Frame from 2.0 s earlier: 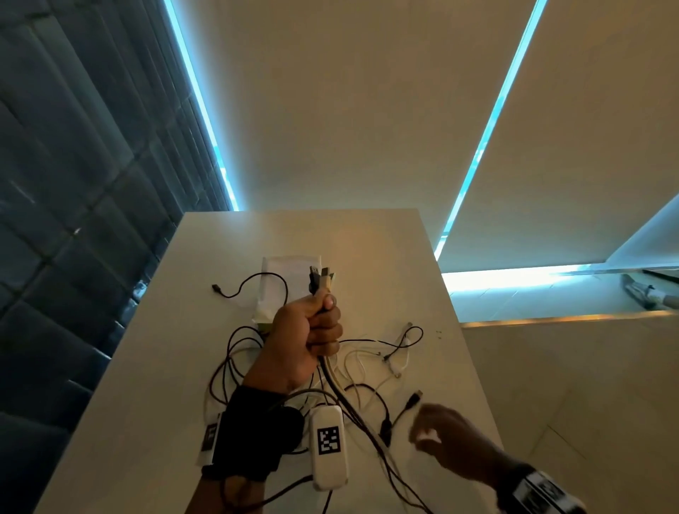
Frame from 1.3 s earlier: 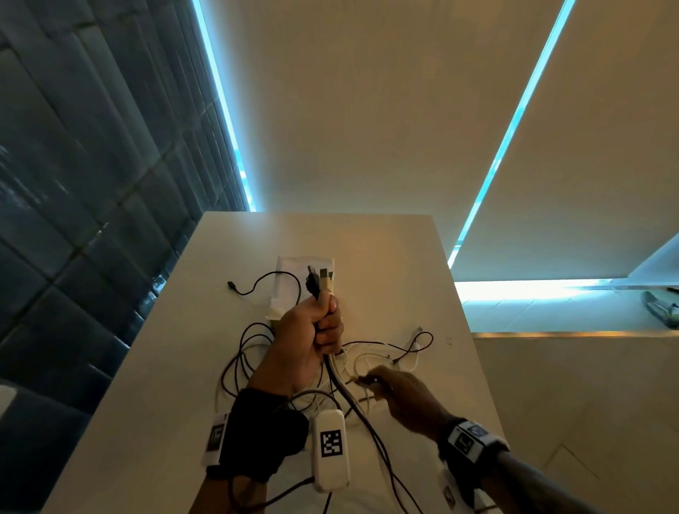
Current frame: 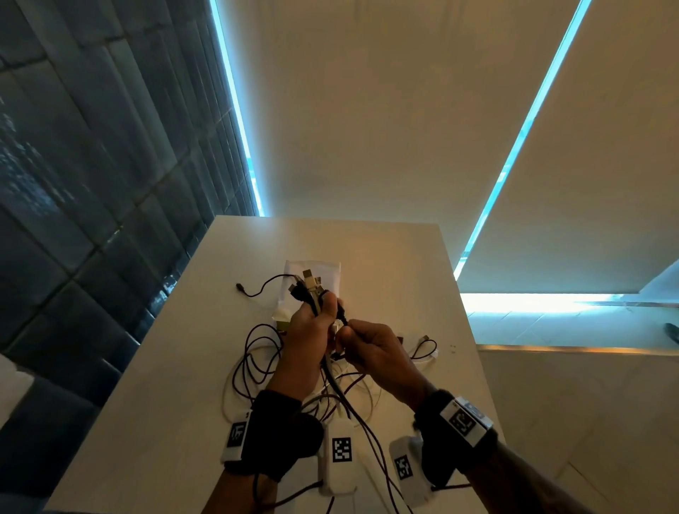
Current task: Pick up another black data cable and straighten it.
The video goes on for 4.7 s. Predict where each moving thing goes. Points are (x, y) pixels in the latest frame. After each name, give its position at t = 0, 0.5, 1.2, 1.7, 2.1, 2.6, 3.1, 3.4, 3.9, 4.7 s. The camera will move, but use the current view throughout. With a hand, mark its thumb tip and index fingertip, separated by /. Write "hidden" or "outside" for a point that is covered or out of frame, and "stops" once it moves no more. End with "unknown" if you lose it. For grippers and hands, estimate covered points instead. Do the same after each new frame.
bundle of black and white cables: (328, 371) (330, 365) (319, 359) (305, 359) (317, 352) (308, 345) (298, 344) (299, 342) (296, 332) (281, 336)
black data cable: (343, 321) (333, 319) (343, 342) (320, 300) (348, 301) (318, 304) (304, 292) (306, 293) (302, 302) (297, 285)
left hand: (330, 291)/(343, 300) (316, 283)/(333, 308) (309, 280)/(325, 293) (293, 281)/(318, 302) (302, 275)/(315, 298) (283, 269)/(294, 290) (278, 276)/(296, 289) (275, 270)/(288, 287) (266, 264)/(276, 281) (261, 269)/(274, 283)
right hand: (347, 329)/(338, 346) (339, 321)/(331, 344) (355, 347)/(350, 363) (334, 305)/(329, 320) (323, 329)/(317, 343) (348, 357)/(348, 376) (312, 302)/(312, 310) (313, 316)/(310, 323) (322, 332)/(321, 345) (315, 277)/(314, 285)

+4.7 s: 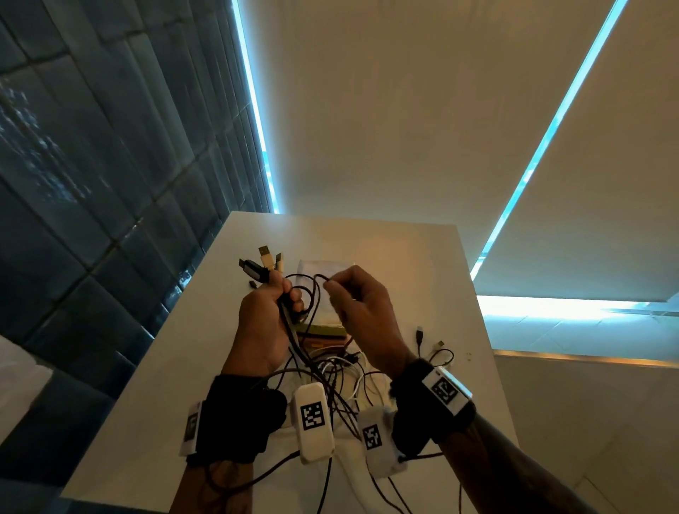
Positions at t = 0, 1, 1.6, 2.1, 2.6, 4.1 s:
bundle of black and white cables: (295, 342) (299, 334) (284, 345) (289, 342) (288, 339) (272, 344)
black data cable: (312, 290) (298, 289) (284, 296) (293, 291) (291, 300) (269, 294)
left hand: (276, 272)/(289, 288) (265, 263)/(271, 279) (256, 268)/(268, 281) (271, 270)/(285, 285) (266, 261)/(278, 281) (241, 267)/(256, 283)
right hand: (331, 283)/(330, 291) (323, 332)/(314, 344) (347, 321)/(344, 333) (298, 304)/(297, 316) (317, 323)/(316, 341) (282, 304)/(284, 316)

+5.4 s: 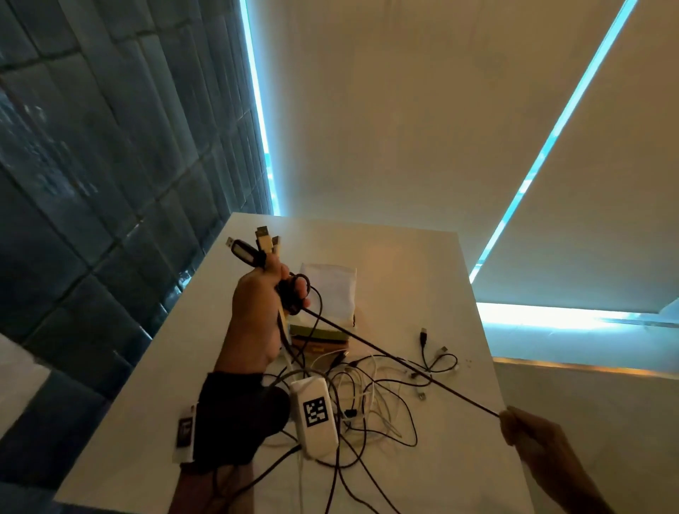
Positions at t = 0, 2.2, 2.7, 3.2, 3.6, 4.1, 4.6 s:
bundle of black and white cables: (284, 337) hidden hidden (364, 346) (397, 347) (372, 344) (372, 341)
black data cable: (366, 342) hidden hidden (400, 314) (407, 304) (414, 301) (433, 380)

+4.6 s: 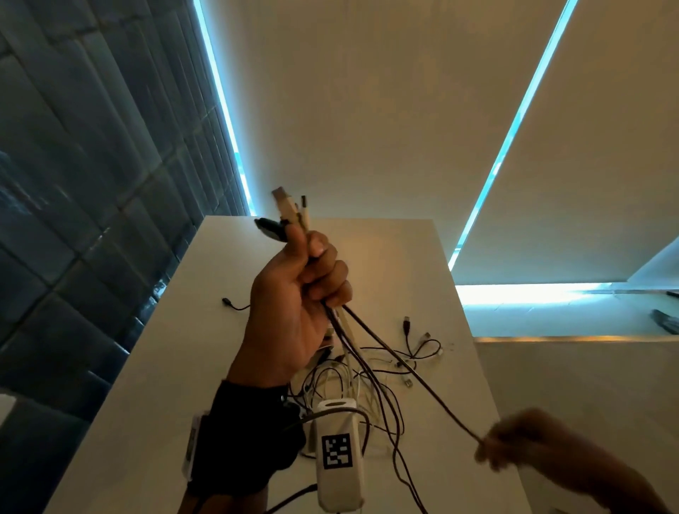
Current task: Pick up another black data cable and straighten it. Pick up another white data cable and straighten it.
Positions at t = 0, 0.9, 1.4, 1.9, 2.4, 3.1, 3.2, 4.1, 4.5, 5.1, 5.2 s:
bundle of black and white cables: (344, 337) (364, 369) (342, 346) (335, 337) (331, 357) (328, 334) (329, 332) (297, 350) (300, 336) (281, 346) (272, 349)
black data cable: (408, 370) (409, 409) (371, 377) (367, 372) hidden hidden hidden hidden hidden hidden hidden
white data cable: (362, 374) (362, 374) (362, 374) (391, 350) (364, 321) (328, 298) (328, 298) (330, 306) (294, 285) (288, 311) (281, 314)
left hand: (297, 225)/(320, 254) (308, 266)/(308, 281) (298, 254)/(300, 262) (297, 242)/(307, 261) (362, 292)/(368, 301) (298, 255)/(313, 278) (291, 255)/(311, 276) (271, 262)/(281, 277) (265, 258)/(283, 272) (239, 252)/(247, 271) (231, 254)/(238, 272)
right hand: (476, 447)/(477, 455) outside (399, 377)/(410, 377) (412, 380)/(409, 379) (366, 295)/(369, 290) (342, 300)/(338, 313) (337, 308)/(334, 325) (351, 306)/(347, 316) (318, 297)/(311, 306) (329, 339)/(324, 351) (330, 346)/(324, 358)

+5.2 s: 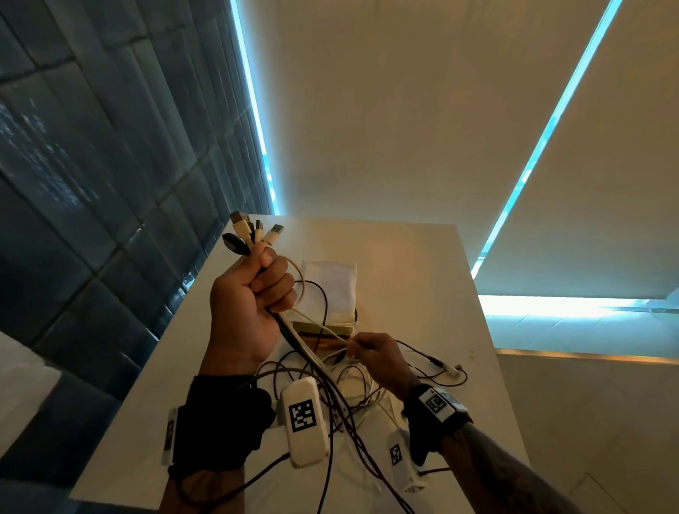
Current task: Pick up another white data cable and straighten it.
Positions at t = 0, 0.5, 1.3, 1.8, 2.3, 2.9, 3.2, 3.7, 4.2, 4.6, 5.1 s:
bundle of black and white cables: (296, 340) (282, 341) (288, 331) (275, 335) (279, 338) (275, 330) (269, 330) (284, 326) (286, 326) (272, 328) (272, 331)
white data cable: (303, 309) (298, 268) (295, 282) (287, 285) (282, 286) (283, 282) (285, 280) (288, 271) (289, 274) (282, 271) (291, 275)
left hand: (262, 248)/(268, 265) (268, 269)/(279, 278) (260, 250)/(265, 265) (249, 250)/(258, 265) (260, 264)/(270, 272) (249, 252)/(256, 264) (242, 246)/(251, 262) (267, 258)/(280, 263) (260, 248)/(267, 257) (240, 241)/(248, 256) (257, 250)/(269, 264)
right hand: (349, 344)/(343, 355) (320, 274)/(315, 282) (325, 320)/(322, 340) (343, 336)/(338, 347) (310, 285)/(307, 298) (315, 326)/(313, 336) (327, 351)/(321, 364) (313, 270)/(309, 281) (309, 306)/(302, 320) (332, 335)/(325, 348) (337, 265)/(330, 273)

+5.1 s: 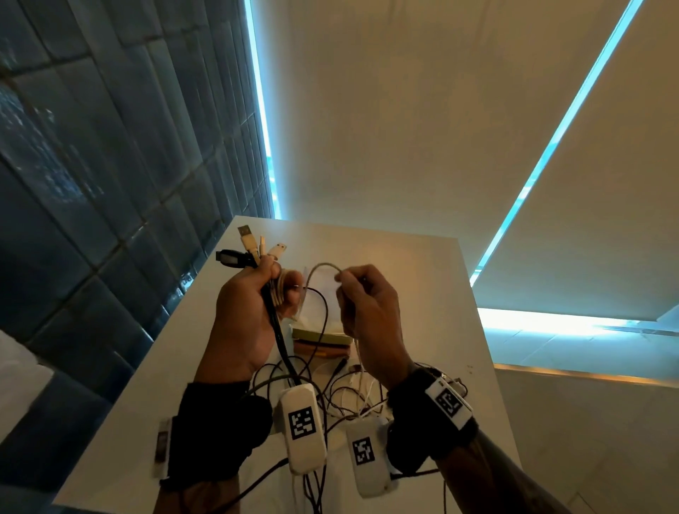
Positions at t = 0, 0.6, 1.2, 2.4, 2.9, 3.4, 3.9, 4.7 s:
white data cable: (299, 283) (292, 280) (289, 284) (285, 274) (301, 283) (302, 277) (270, 264) (296, 276)
left hand: (268, 256)/(280, 272) (257, 248)/(265, 262) (259, 250)/(266, 269) (249, 242)/(257, 259) (273, 259)/(286, 267) (270, 254)/(279, 259) (231, 241)/(232, 255) (261, 261)/(285, 268)
right hand: (347, 275)/(338, 283) (310, 329)/(303, 338) (341, 338)/(335, 347) (332, 355)/(324, 366) (329, 257)/(322, 265) (304, 301)/(300, 310) (336, 338)/(330, 353) (290, 290)/(290, 312)

